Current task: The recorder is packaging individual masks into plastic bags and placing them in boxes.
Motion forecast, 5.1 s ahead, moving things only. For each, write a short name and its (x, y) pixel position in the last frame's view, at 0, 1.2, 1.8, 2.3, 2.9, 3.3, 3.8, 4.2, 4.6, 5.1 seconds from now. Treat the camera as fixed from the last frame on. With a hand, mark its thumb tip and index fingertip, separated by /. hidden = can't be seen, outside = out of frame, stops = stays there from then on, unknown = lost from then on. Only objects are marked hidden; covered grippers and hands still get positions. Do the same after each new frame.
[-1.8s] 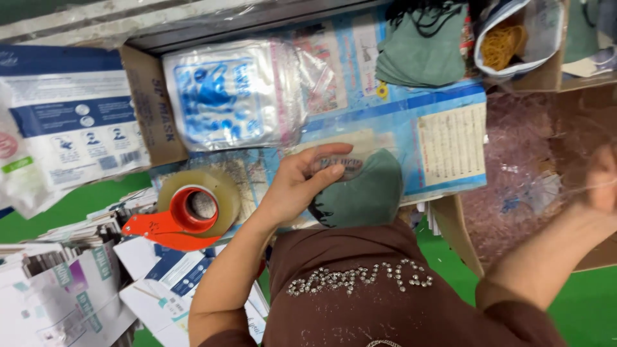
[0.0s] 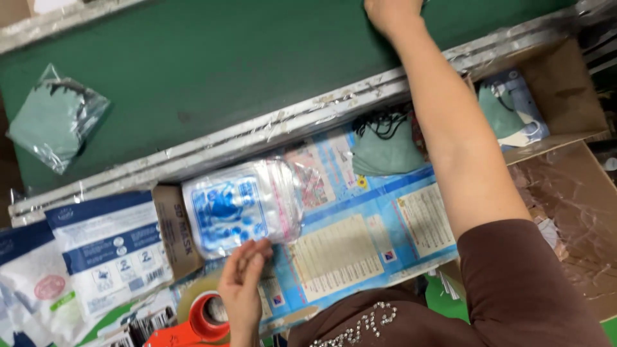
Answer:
stack of green masks with black ear loops: hidden (360, 257) (359, 275) (359, 281) (308, 202) (335, 220) (344, 265) (340, 266) (338, 257) (344, 278)
clear plastic bag: hidden hidden hidden hidden (238, 219) (284, 233) (317, 250) (342, 263) (339, 244) (340, 262)
left hand: (259, 258)/(252, 239) (342, 279)/(342, 243) (350, 281)/(348, 252) (337, 275)/(343, 256) (256, 216)/(253, 214) (300, 256)/(294, 246) (347, 282)/(340, 251) (333, 280)/(330, 255) (321, 256)/(319, 253) (325, 259)/(318, 229)

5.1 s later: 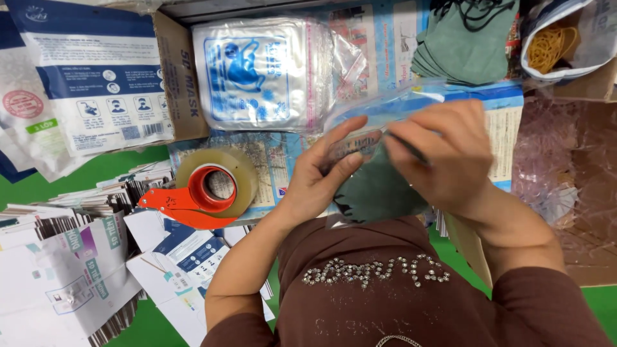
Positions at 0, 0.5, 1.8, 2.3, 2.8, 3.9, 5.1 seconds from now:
stack of green masks with black ear loops: (378, 188) (383, 184) (382, 219) (390, 38) hidden hidden hidden
clear plastic bag: (378, 169) (380, 172) (383, 212) (382, 38) hidden hidden hidden
stack of green masks with black ear loops: hidden hidden hidden hidden outside (382, 30) (371, 163)
left hand: (357, 160)/(358, 121) (358, 161)/(352, 109) (322, 200)/(335, 200) (322, 71)/(316, 53) (396, 143)/(399, 134) (346, 115)/(316, 56) (361, 164)/(366, 132)
right hand: (394, 138)/(399, 126) (392, 112)/(396, 97) (427, 177)/(419, 175) (500, 145)/(510, 129) (441, 81)/(458, 48) (440, 39)/outside (379, 155)/(380, 125)

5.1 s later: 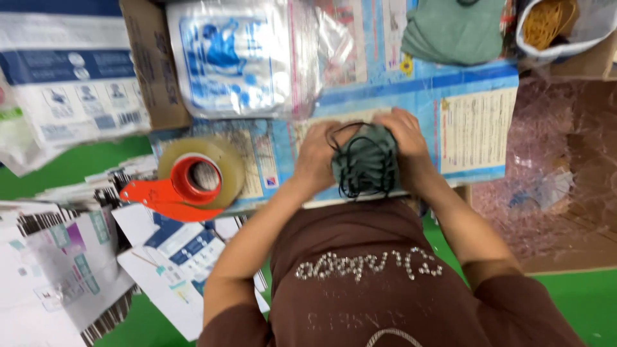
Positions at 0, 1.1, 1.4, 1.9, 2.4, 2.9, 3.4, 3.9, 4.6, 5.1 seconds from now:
stack of green masks with black ear loops: (366, 161) (362, 195) (333, 54) (329, 70) (358, 137) (334, 183) (341, 152) (354, 180) (357, 167) (399, 171)
clear plastic bag: hidden hidden (234, 63) (223, 61) (316, 143) (344, 179) (347, 139) (358, 160) (362, 151) (386, 160)
left hand: (356, 160)/(360, 127) (355, 186)/(373, 173) (275, 76)/(257, 55) (264, 87)/(258, 77) (305, 147)/(267, 101) (354, 170)/(345, 124) (335, 143)/(324, 137) (351, 165)/(351, 131) (341, 155)/(341, 116) (364, 152)/(381, 132)
right hand: (375, 150)/(375, 120) (372, 174)/(356, 138) (331, 91)/(330, 77) (331, 105)/(332, 92) (347, 164)/(351, 129) (366, 163)/(353, 145) (379, 149)/(386, 120) (390, 137)/(395, 129) (536, 72)/(546, 72) (519, 175)/(528, 170)

